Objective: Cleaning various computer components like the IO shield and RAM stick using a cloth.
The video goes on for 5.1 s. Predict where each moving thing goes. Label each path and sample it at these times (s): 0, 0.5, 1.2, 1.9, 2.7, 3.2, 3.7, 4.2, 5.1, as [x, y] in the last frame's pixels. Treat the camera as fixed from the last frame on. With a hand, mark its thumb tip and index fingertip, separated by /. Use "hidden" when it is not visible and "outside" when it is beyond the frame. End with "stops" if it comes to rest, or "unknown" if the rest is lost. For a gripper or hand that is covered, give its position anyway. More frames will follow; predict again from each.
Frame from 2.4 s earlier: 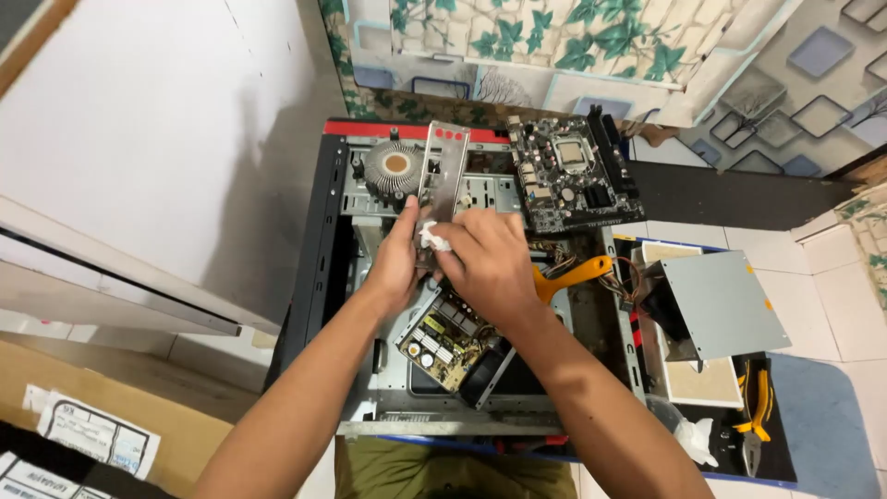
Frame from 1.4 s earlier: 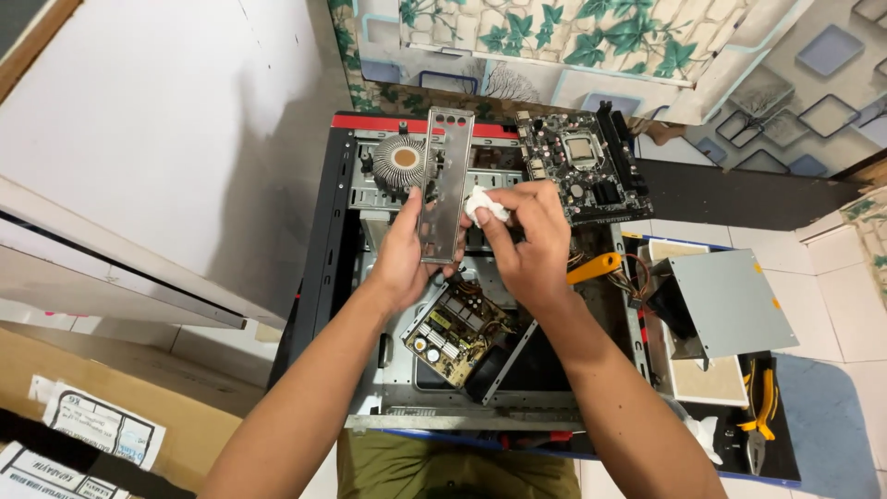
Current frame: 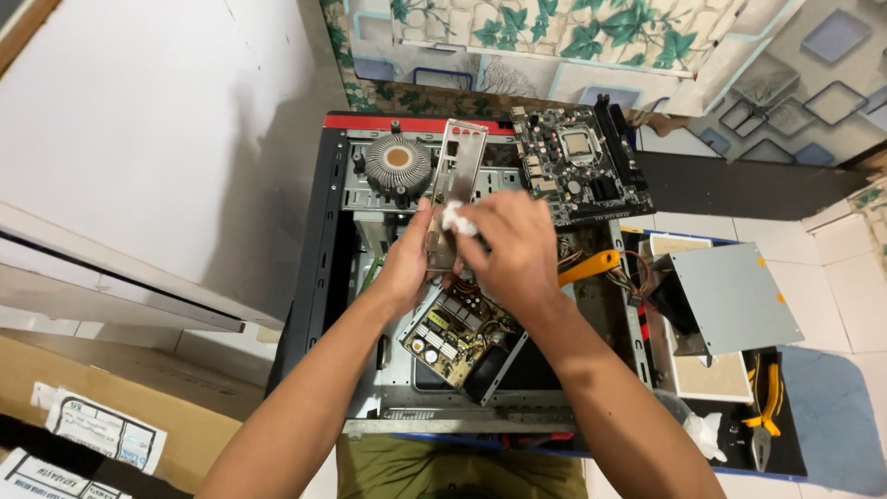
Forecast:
silver metal IO shield: [453, 195] [459, 202] [457, 198] [449, 191] [468, 203] [471, 210] [472, 212] [452, 197] [448, 191]
crumpled white cleaning cloth: [457, 219] [466, 216] [518, 183] [509, 179] [469, 218] [492, 200] [482, 214] [454, 232] [460, 227]
left hand: [422, 202]/[465, 230] [428, 203]/[474, 232] [426, 201]/[476, 239] [420, 198]/[472, 228] [436, 210]/[472, 254] [437, 208]/[477, 250] [439, 210]/[477, 255] [424, 201]/[460, 228] [431, 211]/[448, 206]
right hand: [459, 220]/[459, 216] [468, 218]/[470, 214] [515, 181]/[519, 172] [517, 180]/[511, 172] [466, 216]/[475, 209] [491, 201]/[497, 197] [479, 213]/[484, 210] [443, 234]/[459, 230] [455, 221]/[463, 225]

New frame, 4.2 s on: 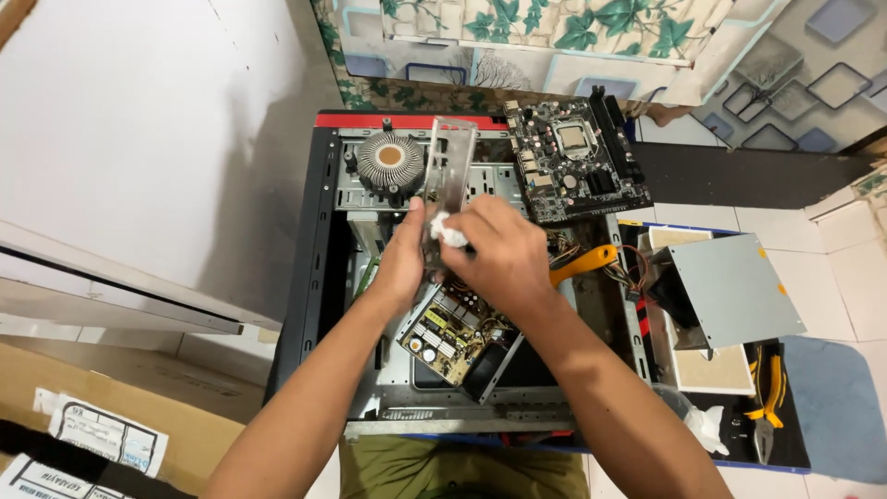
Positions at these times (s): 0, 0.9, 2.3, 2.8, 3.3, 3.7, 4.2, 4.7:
silver metal IO shield: [445, 194] [441, 188] [438, 184] stops
crumpled white cleaning cloth: [448, 230] [453, 225] [483, 200] [443, 238] [450, 225] [440, 245] [439, 246] [445, 233]
left hand: [417, 200]/[455, 226] [423, 209]/[442, 203] [411, 196]/[469, 207] [408, 196]/[452, 195] [407, 195]/[454, 196] [404, 195]/[447, 200] [406, 196]/[453, 203] [405, 193]/[450, 193]
right hand: [436, 232]/[452, 228] [448, 219]/[457, 223] [483, 198]/[486, 193] [437, 237]/[444, 232] [446, 221]/[454, 225] [430, 246]/[442, 243] [429, 245]/[437, 246] [440, 230]/[447, 233]

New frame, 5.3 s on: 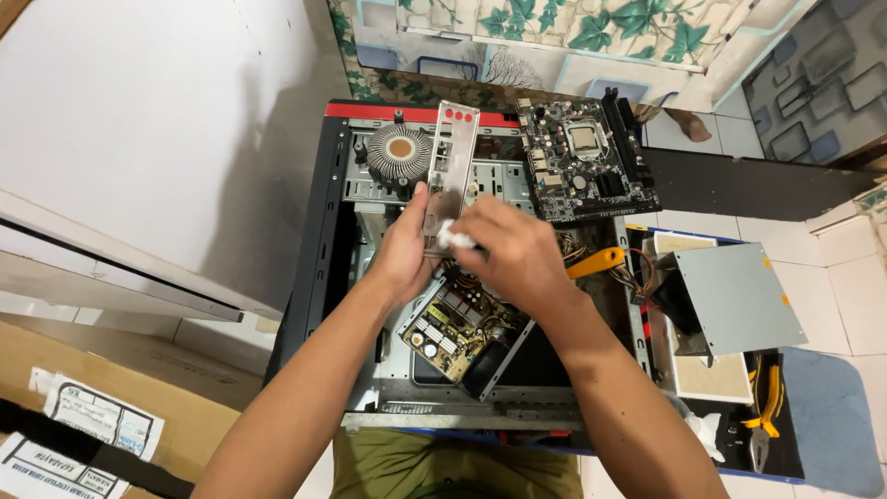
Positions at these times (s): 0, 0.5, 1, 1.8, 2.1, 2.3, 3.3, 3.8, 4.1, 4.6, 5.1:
silver metal IO shield: [449, 179] [437, 173] [437, 170] [451, 183] [446, 179] [445, 177] [467, 192] [474, 194] stops
crumpled white cleaning cloth: [453, 236] [457, 231] [447, 239] [462, 222] [455, 241] [456, 232] [472, 218] [478, 213] [481, 208] [499, 193] [482, 210]
left hand: [421, 181]/[464, 190] [409, 186]/[464, 198] [407, 188]/[463, 198] [424, 185]/[469, 191] [419, 184]/[461, 191] [419, 183]/[459, 191] [443, 193]/[478, 220] [453, 195]/[486, 226] [451, 194]/[485, 231] [453, 203]/[488, 238] [446, 194]/[487, 233]
right hand: [451, 232]/[456, 236] [448, 229]/[461, 234] [442, 238]/[451, 240] [460, 218]/[464, 220] [448, 237]/[455, 242] [450, 233]/[459, 233] [470, 215]/[474, 217] [477, 207]/[481, 206] [475, 207]/[484, 202] [496, 192]/[502, 186] [471, 211]/[479, 204]

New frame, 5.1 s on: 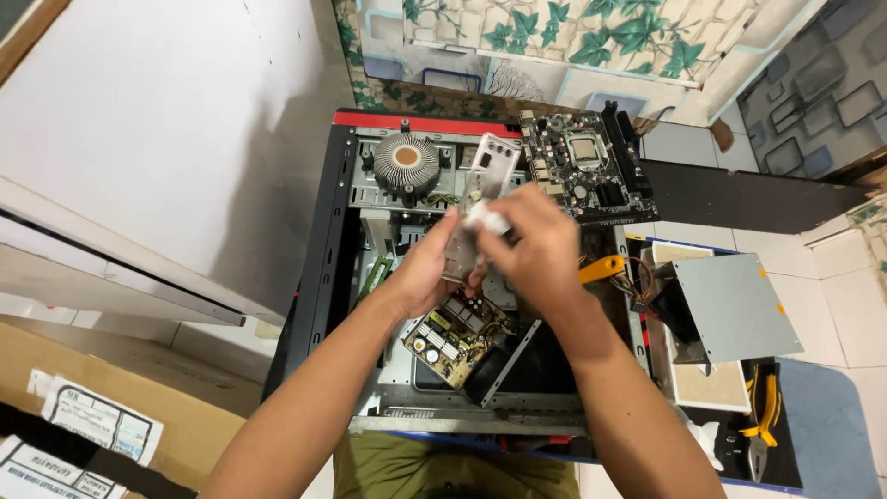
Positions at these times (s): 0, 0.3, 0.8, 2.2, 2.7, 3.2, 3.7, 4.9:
silver metal IO shield: [477, 208] [476, 206] [456, 188] [456, 197] [457, 199] [470, 212] [477, 221] [476, 218]
crumpled white cleaning cloth: [485, 218] [490, 210] [525, 184] [465, 226] [460, 242] [497, 204] [514, 194] [513, 194]
left hand: [449, 201]/[489, 240] [449, 203]/[489, 239] [427, 192]/[480, 222] [435, 203]/[465, 205] [435, 195]/[468, 200] [446, 210]/[473, 192] [456, 215]/[484, 200] [450, 212]/[478, 200]
right hand: [474, 219]/[482, 212] [485, 209]/[490, 206] [523, 184]/[526, 179] [462, 224]/[468, 219] [453, 233]/[461, 234] [491, 203]/[500, 200] [511, 196]/[518, 191] [505, 199]/[515, 192]

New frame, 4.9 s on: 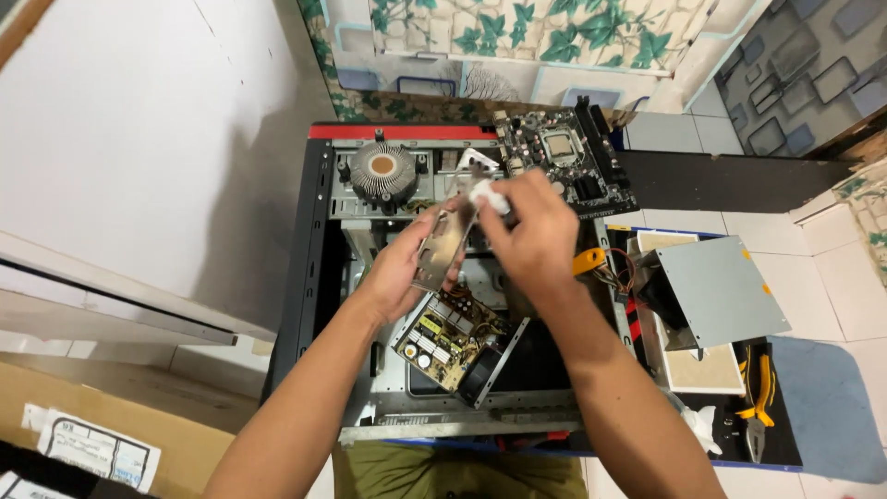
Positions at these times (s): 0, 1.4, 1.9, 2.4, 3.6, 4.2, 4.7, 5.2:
crumpled white cleaning cloth: [488, 195] [473, 209] [458, 221] [447, 233] [488, 194] [497, 187] stops
right hand: [481, 200]/[490, 193] [464, 214]/[472, 204] [451, 223]/[457, 215] [438, 239]/[442, 228] [479, 201]/[488, 192] [495, 188]/[499, 182] stops

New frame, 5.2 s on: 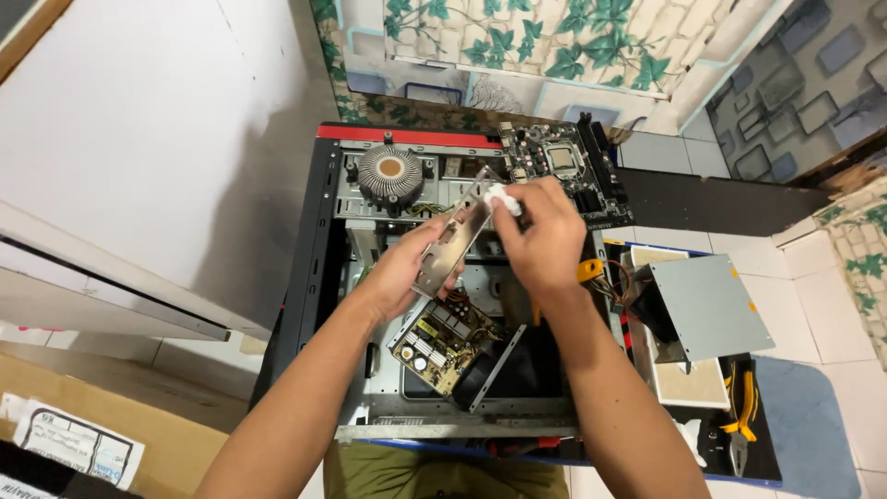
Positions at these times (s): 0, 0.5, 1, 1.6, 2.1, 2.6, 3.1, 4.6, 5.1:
silver metal IO shield: [460, 233] [458, 233] [456, 232] [452, 229] [441, 222] [439, 219] [441, 213] [462, 243] [457, 239]
crumpled white cleaning cloth: [502, 200] [492, 205] [493, 204] [480, 214] [450, 234] [438, 251] [502, 198] [498, 204] [481, 215]
left hand: [434, 228]/[460, 219] [435, 226]/[460, 218] [432, 225]/[458, 216] [425, 221]/[455, 211] [421, 217]/[446, 205] [417, 212]/[444, 197] [413, 210]/[446, 194] [459, 251]/[473, 211] [454, 246]/[466, 207]
right hand: [496, 201]/[505, 195] [487, 207]/[494, 201] [489, 207]/[497, 200] [473, 217]/[481, 210] [445, 237]/[450, 233] [435, 250]/[436, 251] [502, 195]/[504, 194] [496, 204]/[500, 199] [477, 215]/[480, 213]

